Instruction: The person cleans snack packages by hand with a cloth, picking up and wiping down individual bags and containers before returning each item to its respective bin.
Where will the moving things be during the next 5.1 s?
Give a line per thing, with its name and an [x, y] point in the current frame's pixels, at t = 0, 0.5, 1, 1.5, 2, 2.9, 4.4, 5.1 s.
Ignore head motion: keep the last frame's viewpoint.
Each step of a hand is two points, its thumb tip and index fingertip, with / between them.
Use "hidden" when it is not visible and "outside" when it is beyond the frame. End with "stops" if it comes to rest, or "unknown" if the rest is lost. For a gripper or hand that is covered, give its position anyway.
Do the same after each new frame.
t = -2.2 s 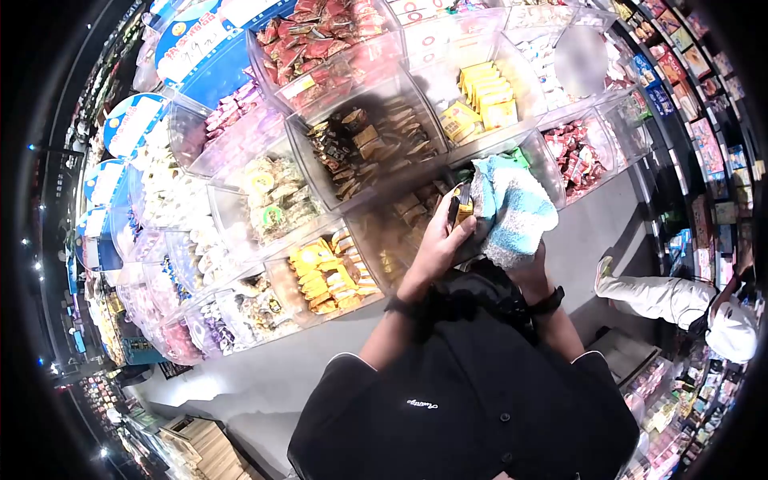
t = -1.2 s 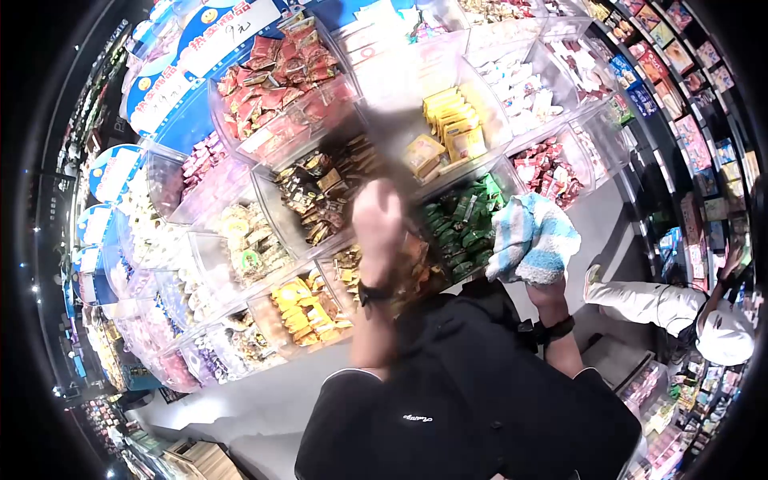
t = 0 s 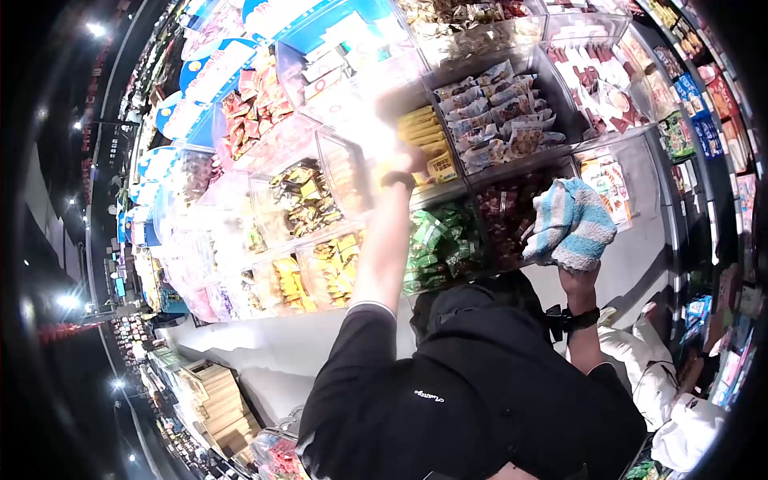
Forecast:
blue and white striped cloth: [571, 224] [573, 224] [527, 222] [510, 240] [499, 245] [523, 246] [528, 215] [571, 230]
yellow square snack packet: [437, 169] [425, 163] [465, 214] [461, 230] [463, 247] [450, 224] [456, 224] [428, 155]
left hand: [423, 168]/[424, 158] [417, 160]/[408, 158] [469, 239]/[457, 235] [473, 248]/[466, 217] [475, 251]/[468, 217] [441, 250]/[433, 221] [446, 225]/[454, 201] [437, 177]/[406, 138]
right hand: [597, 247]/[583, 226] [597, 248]/[583, 226] [506, 261]/[528, 221] [505, 269]/[504, 237] [514, 268]/[494, 235] [535, 257]/[509, 228] [517, 248]/[536, 217] [558, 256]/[573, 235]

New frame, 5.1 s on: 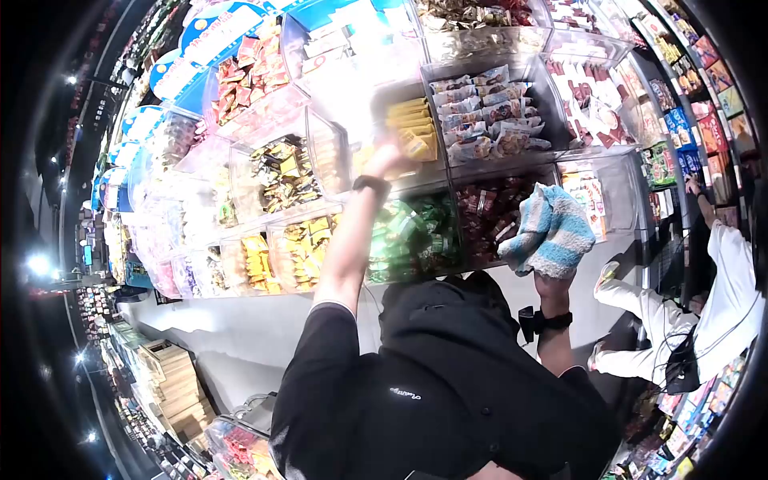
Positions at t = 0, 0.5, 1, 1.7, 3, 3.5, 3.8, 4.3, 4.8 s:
blue and white striped cloth: [550, 232] [554, 231] [558, 229] [484, 218] [340, 280] [296, 282] [292, 275] [308, 265] [267, 284]
small brown and gold snack packet: hidden hidden hidden hidden [311, 272] [279, 288] [256, 286] [272, 277] [264, 280]
left hand: [422, 165]/[396, 124] [419, 166]/[400, 126] [396, 153]/[390, 149] [352, 253]/[349, 247] [309, 273]/[309, 267] [275, 292]/[280, 279] [259, 295]/[265, 265] [266, 275]/[270, 268] [237, 277]/[254, 268]
right hand: [534, 255]/[551, 237] [558, 255]/[563, 235] [549, 251]/[573, 232] [479, 242]/[494, 210] [343, 302]/[340, 286] [302, 304]/[293, 289] [299, 306]/[298, 284] [310, 291]/[314, 269] [272, 292]/[273, 273]

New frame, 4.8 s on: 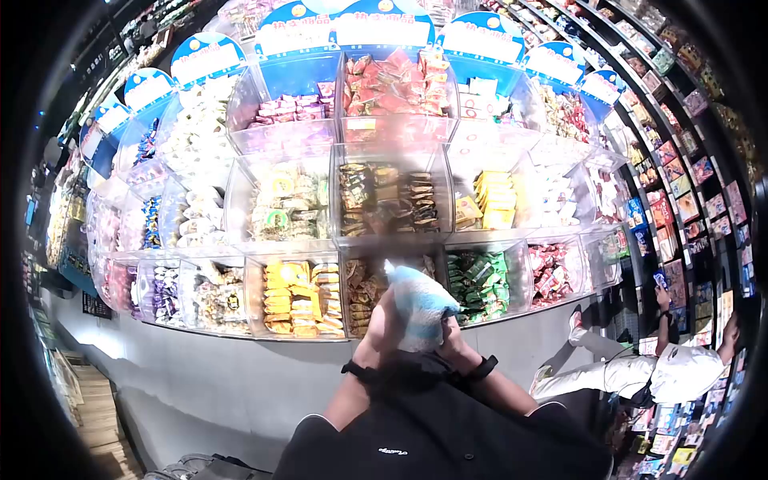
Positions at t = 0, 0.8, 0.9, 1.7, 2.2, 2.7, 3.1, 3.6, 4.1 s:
blue and white striped cloth: [419, 306] [430, 287] [441, 284] [479, 280] [519, 282] [511, 283] [495, 280] [442, 292] [410, 322]
small brown and gold snack packet: [417, 300] [407, 303] [412, 295] [451, 285] [411, 288] [410, 292] [393, 295] hidden hidden
orange-yellow snack packet: hidden hidden hidden hidden hidden hidden hidden [299, 302] [304, 279]
left hand: [400, 290]/[420, 283] [406, 292]/[406, 270] [415, 296]/[411, 270] [456, 289]/[444, 268] [409, 291]/[409, 286] [415, 299]/[410, 293] [394, 301]/[388, 293] [311, 303]/[304, 297] [322, 301]/[322, 283]
right hand: [440, 311]/[421, 295] [448, 298]/[432, 284] [453, 296]/[440, 280] [483, 299]/[480, 276] [513, 306]/[531, 288] [515, 308]/[518, 293] [498, 307]/[504, 290] [442, 319]/[446, 306] [399, 346]/[414, 330]

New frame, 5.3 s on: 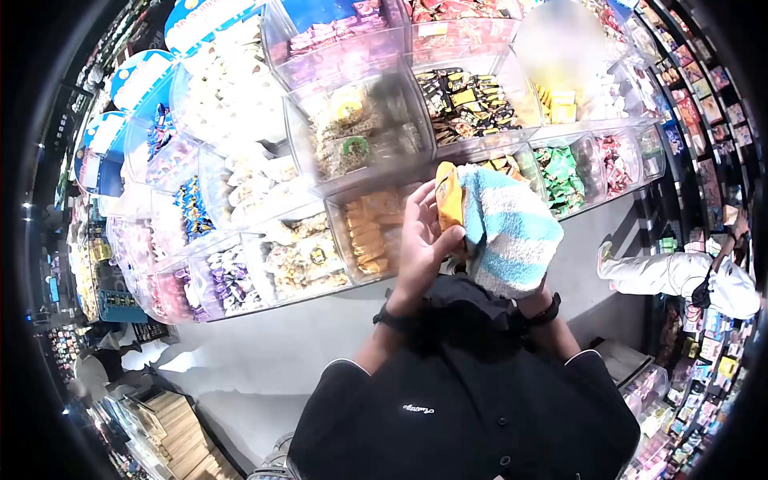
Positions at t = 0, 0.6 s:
left hand: [465, 232]/[433, 178] [469, 248]/[461, 196]

